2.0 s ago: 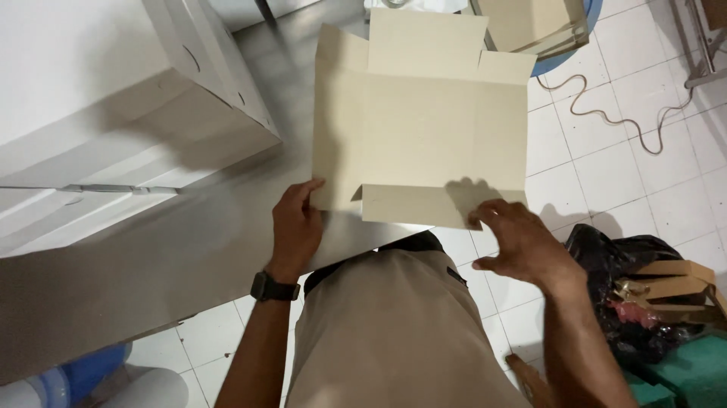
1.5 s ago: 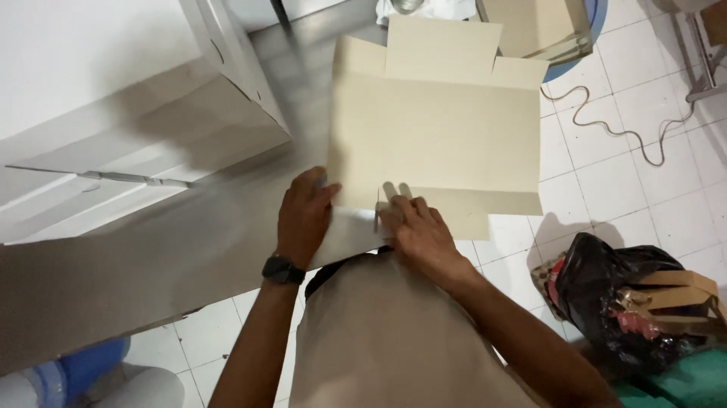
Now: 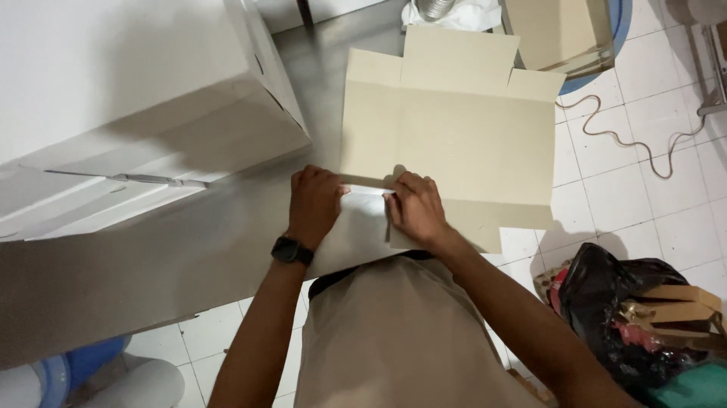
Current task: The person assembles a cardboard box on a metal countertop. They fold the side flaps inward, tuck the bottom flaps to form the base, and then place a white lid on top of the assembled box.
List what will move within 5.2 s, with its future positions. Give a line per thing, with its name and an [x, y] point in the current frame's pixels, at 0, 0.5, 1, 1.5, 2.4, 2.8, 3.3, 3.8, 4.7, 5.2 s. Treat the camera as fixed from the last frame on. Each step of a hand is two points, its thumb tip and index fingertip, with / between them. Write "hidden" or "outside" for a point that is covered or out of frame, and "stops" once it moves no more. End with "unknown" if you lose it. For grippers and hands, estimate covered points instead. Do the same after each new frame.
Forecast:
tan foldable cardboard box: [450, 145] [451, 146] [452, 146] [453, 144] [453, 152] [462, 153] [479, 163] [470, 162] [481, 153] [476, 150]
left hand: [347, 189]/[341, 186] [353, 182]/[338, 174] [360, 187]/[339, 182] [357, 187]/[338, 178] [351, 190]/[333, 177] [351, 196]/[353, 171] [380, 152]/[351, 138] [358, 140]/[354, 138] [357, 186]/[370, 174] [364, 195]/[350, 172]
right hand: [386, 195]/[392, 197] [383, 190]/[384, 175] [375, 191]/[384, 177] [370, 190]/[376, 154] [369, 195]/[379, 162] [441, 200]/[452, 175] [422, 226]/[418, 220] [418, 207]/[416, 179] [404, 152]/[395, 137] [611, 196]/[624, 196]

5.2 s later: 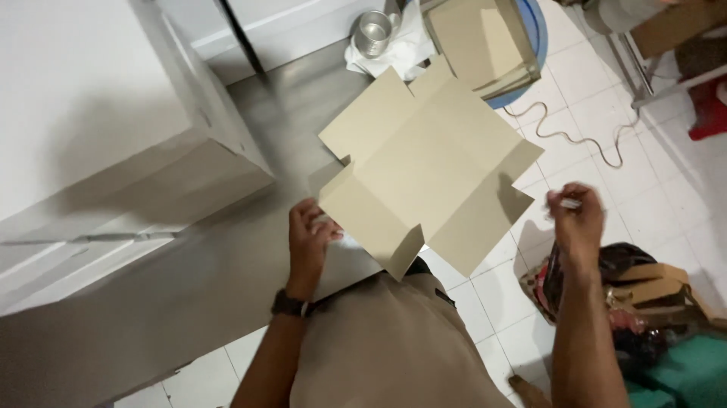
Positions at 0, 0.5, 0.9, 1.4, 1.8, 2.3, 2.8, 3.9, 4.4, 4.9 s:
tan foldable cardboard box: [427, 168] [419, 152] [420, 148] [424, 135] [425, 133] [428, 133] [424, 135] [418, 135] [413, 140] [406, 153]
left hand: [331, 223]/[315, 203] [408, 243]/[406, 204] [427, 229]/[410, 227] [416, 220]/[404, 221] [418, 218]/[412, 213] [417, 221]/[422, 211] [418, 222]/[424, 213] [417, 220]/[426, 208] [388, 214]/[394, 212] [436, 220]/[455, 200]
right hand: [553, 193]/[563, 191] [461, 225]/[475, 208] [436, 224]/[439, 215] [440, 222]/[437, 213] [440, 215]/[436, 207] [436, 212]/[435, 207] [432, 216]/[432, 207] [425, 213]/[427, 205] [451, 218]/[437, 216] [498, 211]/[510, 206]

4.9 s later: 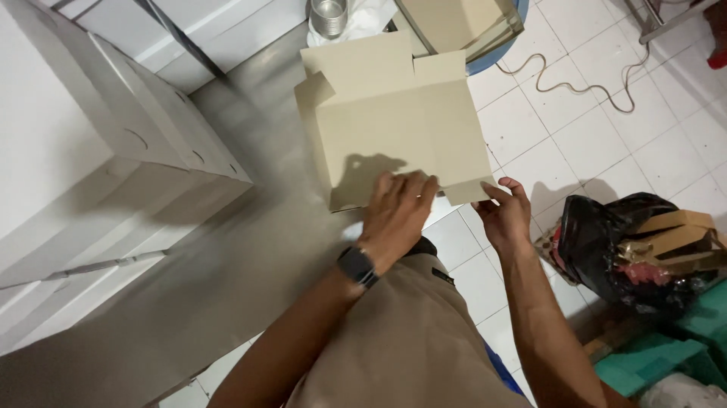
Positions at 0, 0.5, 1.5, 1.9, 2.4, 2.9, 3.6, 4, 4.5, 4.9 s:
tan foldable cardboard box: [381, 138] [375, 141] [354, 139] [353, 138] [352, 139] [355, 144] stops
left hand: [418, 205]/[434, 182] [422, 222]/[422, 220] [414, 184]/[416, 187] [411, 182]/[410, 190] [410, 186]/[419, 184] [412, 191]/[421, 183] [418, 193]/[424, 188] [420, 192]/[422, 182] [420, 193]/[423, 185] [422, 183]/[423, 180]
right hand: [487, 184]/[500, 178] [477, 180]/[479, 173] [427, 208]/[439, 196] [421, 211]/[436, 193] [417, 210]/[431, 192] [424, 207]/[439, 192] [424, 197]/[447, 196] [421, 194]/[445, 190] [424, 194]/[448, 191] [435, 188]/[438, 189]

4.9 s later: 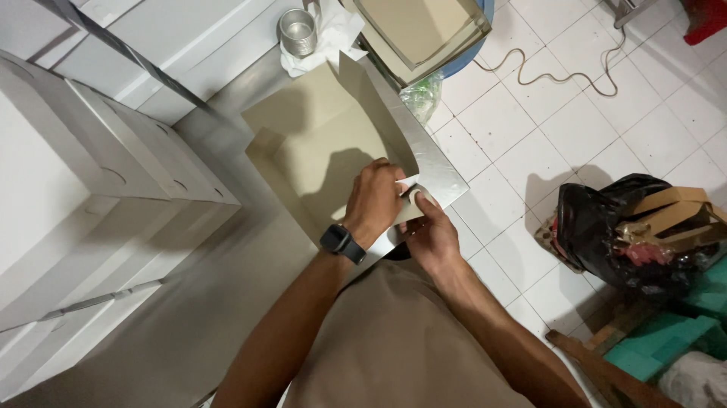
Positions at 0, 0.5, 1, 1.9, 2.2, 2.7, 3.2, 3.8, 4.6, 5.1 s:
tan foldable cardboard box: [334, 160] [336, 160] [335, 163] [330, 169] [329, 169] [325, 178] [324, 180] [321, 189] [319, 191] [318, 171]
left hand: [403, 189]/[403, 185] [405, 188]/[403, 189] [407, 189]/[406, 190] [400, 195]/[397, 193] [400, 194]/[397, 194] [390, 201]/[396, 197] [397, 203]/[409, 205] [393, 212]/[405, 208] [394, 215]/[402, 203] [382, 211]/[392, 208]
right hand: [417, 192]/[420, 193] [412, 191]/[435, 189] [410, 198]/[435, 192] [404, 199]/[424, 196] [403, 201]/[425, 195] [402, 205]/[426, 200] [407, 213]/[419, 206] [399, 206]/[411, 199] [406, 207]/[418, 198] [430, 190]/[414, 191]

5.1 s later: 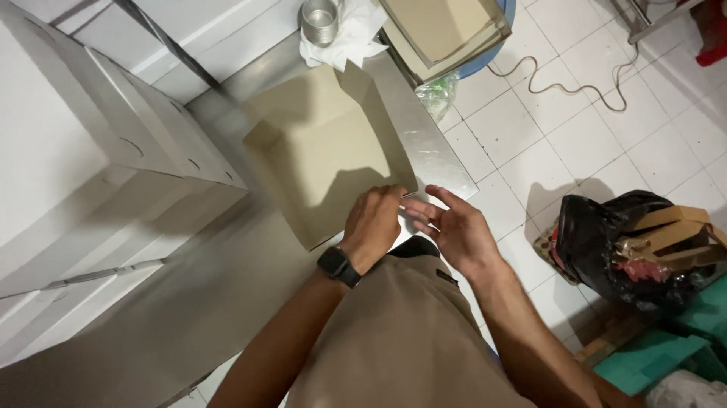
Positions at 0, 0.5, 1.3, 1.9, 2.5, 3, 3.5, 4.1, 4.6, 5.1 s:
tan foldable cardboard box: [329, 162] [366, 193] [320, 178] [303, 174] [303, 182] [303, 183] [301, 184] [302, 183] [301, 181] [296, 180]
left hand: [390, 206]/[401, 205] [323, 273]/[331, 232] [377, 236]/[368, 235] [351, 232]/[346, 234] [352, 234]/[345, 236] [361, 242]/[352, 234] [365, 244]/[355, 236] [367, 240]/[363, 232] [365, 239]/[361, 222] [362, 241]/[354, 216]
right hand: [441, 189]/[424, 189] [467, 201]/[464, 199] [418, 220]/[420, 215] [393, 214]/[396, 202] [370, 234]/[375, 225] [365, 235]/[374, 226] [371, 232]/[379, 223] [368, 229]/[369, 218] [366, 226]/[370, 217] [360, 222]/[363, 217]

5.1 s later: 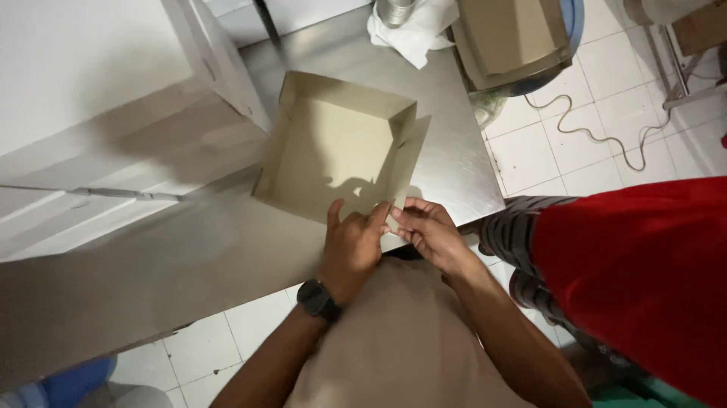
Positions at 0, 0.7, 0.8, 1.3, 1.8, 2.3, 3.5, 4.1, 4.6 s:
tan foldable cardboard box: [337, 152] [333, 152] [334, 154] [334, 175] [336, 177] [334, 181] [327, 185] [327, 189] [328, 195]
left hand: [388, 228]/[386, 203] [383, 227]/[380, 219] [375, 229]/[378, 222] [390, 215]/[380, 179] [416, 176]/[414, 184] [407, 176]/[406, 182] [400, 180]/[403, 185] [411, 194]/[404, 186] [402, 187]/[399, 195]
right hand: [390, 210]/[392, 206] [405, 211]/[397, 205] [413, 213]/[407, 208] [445, 200]/[435, 201] [423, 188]/[427, 186] [433, 204]/[437, 189] [419, 200]/[418, 184] [419, 201]/[421, 186] [421, 209]/[421, 191]

